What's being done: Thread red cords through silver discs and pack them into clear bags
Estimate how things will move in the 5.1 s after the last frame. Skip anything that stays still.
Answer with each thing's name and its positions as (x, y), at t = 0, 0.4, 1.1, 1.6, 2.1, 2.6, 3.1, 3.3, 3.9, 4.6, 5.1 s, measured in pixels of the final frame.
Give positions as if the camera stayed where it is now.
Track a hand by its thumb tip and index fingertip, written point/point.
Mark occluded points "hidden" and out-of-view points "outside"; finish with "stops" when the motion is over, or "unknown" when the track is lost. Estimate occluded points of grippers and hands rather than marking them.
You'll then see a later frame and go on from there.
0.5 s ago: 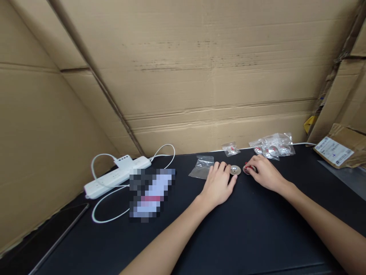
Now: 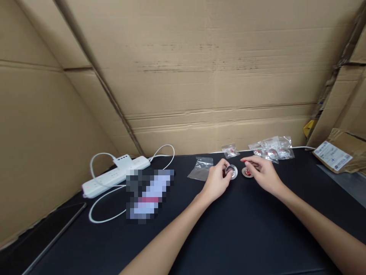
silver disc: (232, 172) (234, 168) (236, 168) (239, 167) (236, 168) (234, 168) (238, 169) (238, 168) (235, 173) (227, 173) hidden
silver disc: (247, 172) (247, 172) (247, 172) (247, 172) (247, 172) (247, 172) (247, 172) (247, 172) (247, 172) (245, 174) (241, 179)
red cord: (245, 162) (241, 171) (241, 169) (243, 168) (242, 168) (237, 170) (234, 170) (234, 170) (235, 175) (226, 173) hidden
left hand: (233, 171)/(232, 170) (237, 171)/(239, 172) (242, 174)/(243, 168) (245, 176)/(247, 166) (241, 171)/(241, 168) (238, 172)/(236, 170) (238, 167)/(234, 172) (236, 166)/(233, 171) (233, 172)/(234, 174) (220, 170)/(225, 171) (238, 178)/(237, 181)
right hand: (245, 162)/(241, 161) (239, 171)/(234, 172) (242, 170)/(239, 171) (243, 169)/(241, 172) (240, 169)/(238, 171) (237, 175)/(234, 170) (239, 176)/(236, 162) (239, 176)/(236, 163) (238, 176)/(233, 165) (247, 173)/(246, 179) (242, 177)/(240, 182)

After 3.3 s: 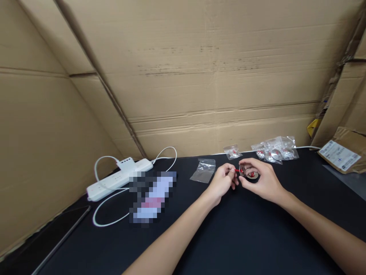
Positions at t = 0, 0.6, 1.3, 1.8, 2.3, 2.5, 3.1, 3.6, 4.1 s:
silver disc: (242, 170) (239, 175) (230, 174) hidden hidden hidden hidden hidden hidden
silver disc: (252, 174) (252, 174) (249, 175) (245, 181) (244, 180) (240, 171) (240, 166) stops
red cord: (238, 172) (238, 177) (230, 175) hidden hidden hidden hidden hidden hidden
red cord: (252, 174) (252, 174) hidden hidden (246, 165) (247, 160) (242, 168) (244, 169) (247, 167)
left hand: (240, 167)/(236, 172) (237, 174)/(238, 175) (224, 172)/(228, 173) (242, 180)/(241, 183) (240, 177)/(240, 176) (238, 171)/(236, 170) (243, 170)/(245, 167) stops
right hand: (243, 178)/(239, 164) (242, 178)/(237, 167) (251, 175)/(250, 181) (246, 179)/(244, 184) (248, 163)/(249, 166) (250, 163)/(252, 163) (246, 169)/(243, 173) (246, 169)/(243, 170) (246, 168)/(242, 166)

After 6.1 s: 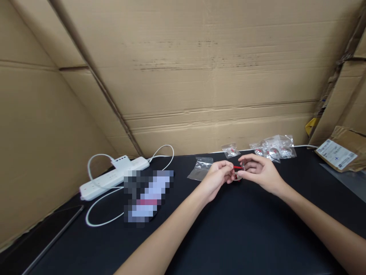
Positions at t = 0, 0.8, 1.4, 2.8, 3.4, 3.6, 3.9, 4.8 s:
silver disc: hidden (237, 177) (234, 172) (233, 170) (237, 165) (234, 164) (243, 168) (248, 155)
silver disc: (242, 167) (247, 163) (248, 164) (235, 167) (237, 164) (235, 162) (244, 166) (248, 154)
red cord: (237, 168) (247, 166) (248, 165) (236, 161) (241, 158) (235, 159) (244, 170) (248, 156)
left hand: (237, 167)/(235, 170) (232, 170)/(233, 168) (240, 172)/(238, 171) (231, 164)/(238, 167) (233, 159)/(237, 159) (231, 158)/(235, 159) (236, 160)/(242, 164) (220, 154)/(220, 157)
right hand: (239, 174)/(240, 161) (246, 163)/(242, 161) (246, 164)/(246, 164) (240, 177)/(230, 163) (241, 170)/(233, 157) (241, 170)/(236, 156) (240, 171)/(235, 162) (247, 160)/(245, 159)

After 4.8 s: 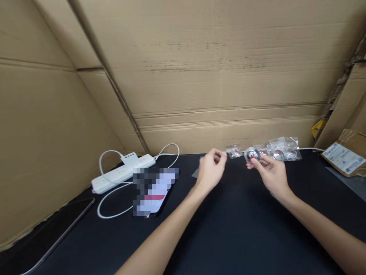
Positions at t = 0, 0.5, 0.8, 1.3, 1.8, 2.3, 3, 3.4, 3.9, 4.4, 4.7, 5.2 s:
silver disc: (252, 156) (243, 164) (241, 165) (240, 171) (242, 170) (240, 169) (237, 176) (240, 179) (243, 183) (244, 181) (244, 180) (243, 174)
silver disc: (252, 155) (243, 163) (241, 165) (240, 171) (242, 169) (240, 169) (237, 176) (240, 179) (243, 183) (244, 181) (244, 180) (243, 174)
red cord: (252, 157) (245, 165) (241, 169) (246, 175) (243, 173) (242, 170) hidden hidden (242, 181) (245, 181) (244, 181) (243, 176)
clear plastic bag: (197, 171) (213, 170) (229, 179) (232, 176) (236, 172) (236, 175) (239, 175) (237, 168) (241, 177) stops
left hand: (225, 154)/(224, 157) (211, 169)/(208, 166) (229, 170)/(229, 165) (236, 174)/(240, 170) (243, 173)/(242, 165) (244, 171)/(241, 167) (244, 170)/(242, 165) (240, 164)/(234, 165) (241, 168)/(241, 170) (237, 165)/(238, 167) (238, 165)/(237, 162) (239, 166)/(239, 165)
right hand: (251, 160)/(249, 159) (246, 168)/(243, 162) (243, 173)/(238, 166) (245, 175)/(239, 173) (245, 173)/(243, 171) (245, 170)/(244, 167) (244, 169)/(240, 170) (246, 165)/(246, 162) (246, 168)/(246, 169) (248, 165)/(247, 164) (249, 164)/(247, 164) (248, 165)/(248, 158)

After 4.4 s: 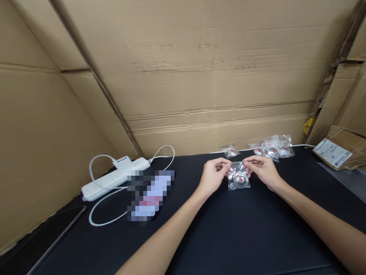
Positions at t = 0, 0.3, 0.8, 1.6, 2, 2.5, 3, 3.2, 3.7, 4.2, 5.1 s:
silver disc: (240, 179) (240, 177) (239, 172) (242, 181) (243, 187) (242, 186) (237, 173) (240, 172) (281, 146) hidden hidden
silver disc: (240, 179) (240, 177) (239, 172) (242, 181) (243, 187) (242, 186) (237, 173) (240, 172) (281, 146) hidden hidden
clear plastic bag: (238, 176) (239, 175) (238, 172) (241, 179) (240, 183) (239, 182) (236, 171) (238, 169) (281, 145) (279, 144) (274, 146)
left hand: (233, 163)/(233, 165) (233, 163)/(233, 160) (234, 165)/(234, 163) (242, 171)/(240, 177) (238, 175)/(232, 186) (234, 176)/(231, 184) (235, 165)/(236, 172) (238, 166)/(237, 168) (237, 174)/(236, 169) (237, 175)/(237, 171) (224, 165)/(225, 166)
right hand: (243, 163)/(243, 162) (244, 162)/(242, 162) (243, 163)/(243, 157) (240, 171)/(244, 175) (241, 174)/(241, 177) (243, 172)/(243, 177) (238, 174)/(239, 169) (240, 173)/(242, 171) (277, 145)/(283, 147) (265, 148)/(267, 142) (233, 166)/(231, 162)

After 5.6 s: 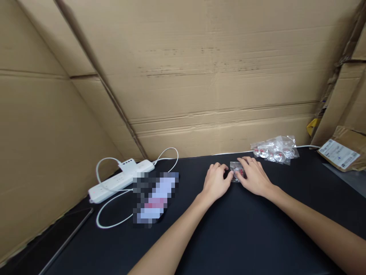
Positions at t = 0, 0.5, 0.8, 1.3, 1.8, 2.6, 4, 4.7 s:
clear plastic bag: (237, 171) (235, 174) (233, 170) (232, 167) (228, 165) (230, 160) (210, 160) (209, 166)
silver discs with red cord: (238, 173) (234, 176) (232, 171) (228, 170) (226, 165) (226, 160) (242, 161) (240, 164)
left hand: (232, 171)/(230, 171) (238, 174)/(233, 175) (238, 170)/(233, 168) (235, 167)/(231, 165) (232, 164)/(227, 162) (229, 163)/(227, 158) (205, 159)/(204, 164) (199, 159)/(194, 162)
right hand: (237, 170)/(236, 161) (238, 166)/(239, 165) (240, 162)/(240, 165) (245, 156)/(244, 161) (237, 168)/(233, 160) (239, 163)/(239, 162) (242, 157)/(244, 162) (241, 158)/(242, 165)

